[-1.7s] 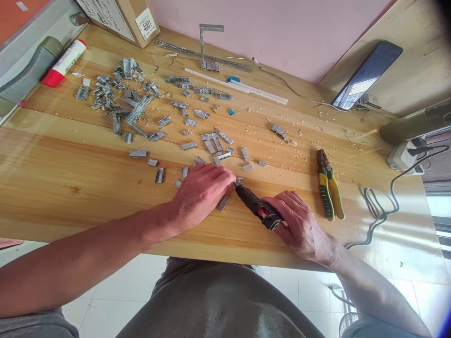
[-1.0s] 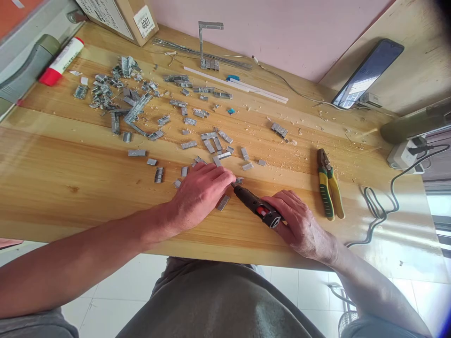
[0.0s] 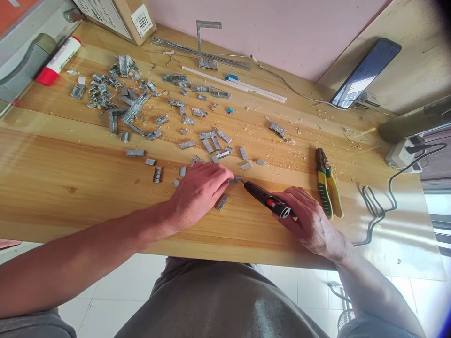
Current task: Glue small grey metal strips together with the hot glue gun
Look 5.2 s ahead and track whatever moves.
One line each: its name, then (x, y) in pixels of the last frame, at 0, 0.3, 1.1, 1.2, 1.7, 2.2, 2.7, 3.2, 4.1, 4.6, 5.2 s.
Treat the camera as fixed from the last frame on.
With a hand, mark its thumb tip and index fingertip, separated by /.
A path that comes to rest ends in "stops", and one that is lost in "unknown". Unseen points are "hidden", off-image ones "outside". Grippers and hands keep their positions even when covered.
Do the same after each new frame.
black hot glue gun: (268, 199) (269, 200) (266, 197) (261, 197) (255, 200) (252, 203) (255, 202) (254, 203) (253, 202) (246, 206) (246, 205)
left hand: (225, 179)/(230, 183) (227, 178)/(230, 179) (225, 178)/(225, 179) (225, 177)/(226, 179) (225, 177)/(224, 179) (225, 177)/(224, 179) (226, 177)/(224, 180) (225, 176)/(225, 179) (226, 176)/(224, 180) (222, 174)/(224, 180) (218, 171)/(223, 176)
right hand: (274, 211)/(269, 202) (276, 210)/(269, 199) (273, 208)/(266, 195) (271, 207)/(262, 195) (266, 208)/(259, 194) (264, 210)/(257, 197) (269, 208)/(261, 195) (268, 208)/(259, 195) (267, 207)/(257, 195) (260, 211)/(251, 199) (259, 210)/(249, 198)

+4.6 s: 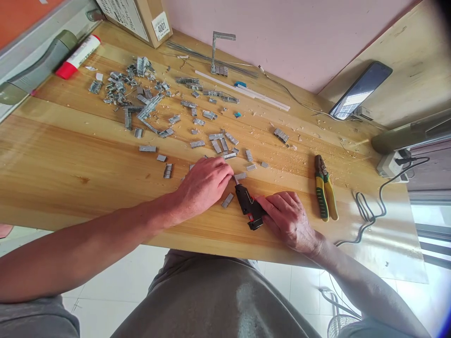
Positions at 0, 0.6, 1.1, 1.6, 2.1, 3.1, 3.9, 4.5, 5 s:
black hot glue gun: (249, 206) (249, 205) (249, 204) (257, 201) (254, 198) (267, 188) (263, 169) (270, 165) (265, 167)
right hand: (263, 210)/(254, 199) (261, 209)/(252, 198) (261, 210)/(254, 199) (270, 208)/(262, 195) (265, 204)/(257, 194) (275, 198)/(270, 186) (270, 181)/(284, 183) (274, 177)/(291, 179) (270, 180)/(287, 182)

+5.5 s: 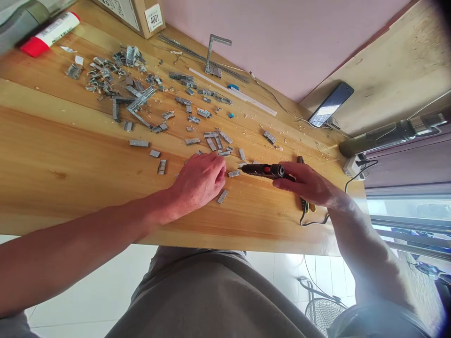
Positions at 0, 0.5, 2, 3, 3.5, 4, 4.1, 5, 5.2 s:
black hot glue gun: (264, 171) (258, 185) (259, 192) (247, 194) (243, 195) (243, 196) (243, 196) (244, 194) (247, 193)
right hand: (272, 182)/(280, 183) (265, 196)/(260, 187) (268, 200)/(260, 188) (257, 201)/(250, 188) (253, 201)/(246, 190) (253, 200)/(248, 189) (254, 200)/(248, 189) (254, 201)/(249, 189) (258, 200)/(251, 188)

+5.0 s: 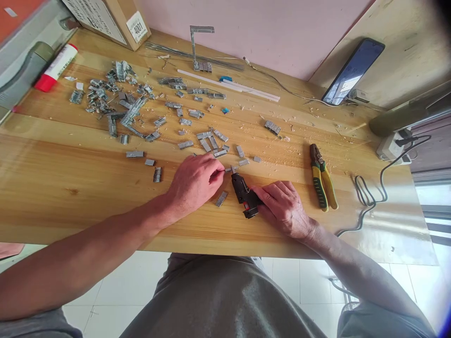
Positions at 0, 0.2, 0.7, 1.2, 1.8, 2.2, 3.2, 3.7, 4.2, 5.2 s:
black hot glue gun: (246, 194) (249, 193) (248, 194) (247, 195) (244, 197) (244, 197) (245, 197) (246, 196) (248, 195) (257, 188)
right hand: (257, 202)/(250, 189) (262, 200)/(253, 188) (260, 201)/(252, 189) (259, 200)/(252, 190) (257, 203)/(248, 191) (258, 203)/(249, 190) (258, 202)/(249, 191) (259, 202)/(253, 191) (261, 202)/(253, 191) (268, 199)/(261, 184)

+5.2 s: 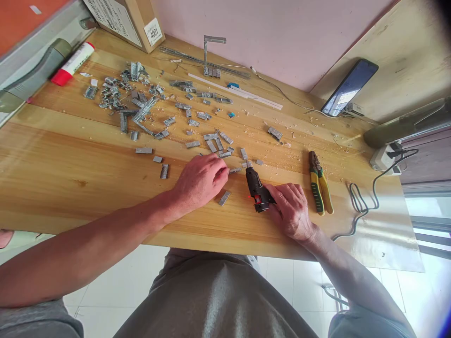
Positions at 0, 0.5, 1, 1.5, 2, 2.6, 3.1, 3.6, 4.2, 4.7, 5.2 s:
black hot glue gun: (258, 190) (254, 197) (245, 197) (266, 192) (263, 177) (268, 173) (272, 177) (257, 195) stops
right hand: (268, 200)/(262, 186) (266, 204)/(257, 190) (257, 203)/(248, 192) (273, 203)/(267, 191) (268, 190)/(279, 192) (273, 184)/(282, 187) (277, 189)/(278, 190) (267, 203)/(258, 190) (267, 204)/(256, 188) (270, 204)/(262, 187) (267, 204)/(261, 190)

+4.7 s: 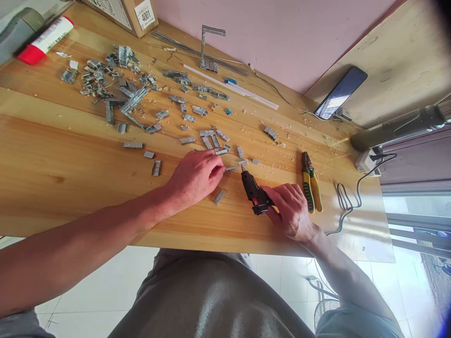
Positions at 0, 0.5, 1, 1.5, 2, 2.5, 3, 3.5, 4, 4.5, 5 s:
black hot glue gun: (256, 192) (253, 194) (249, 197) (251, 196) (291, 186) (337, 158) (331, 155) stops
right hand: (265, 202)/(258, 186) (263, 203)/(257, 189) (258, 206)/(253, 190) (261, 206)/(255, 190) (296, 197)/(295, 180) (341, 167)/(341, 156) (333, 162)/(332, 153) (334, 161)/(334, 153) (339, 163)/(338, 154) (348, 156)/(339, 157) (348, 152)/(340, 157)

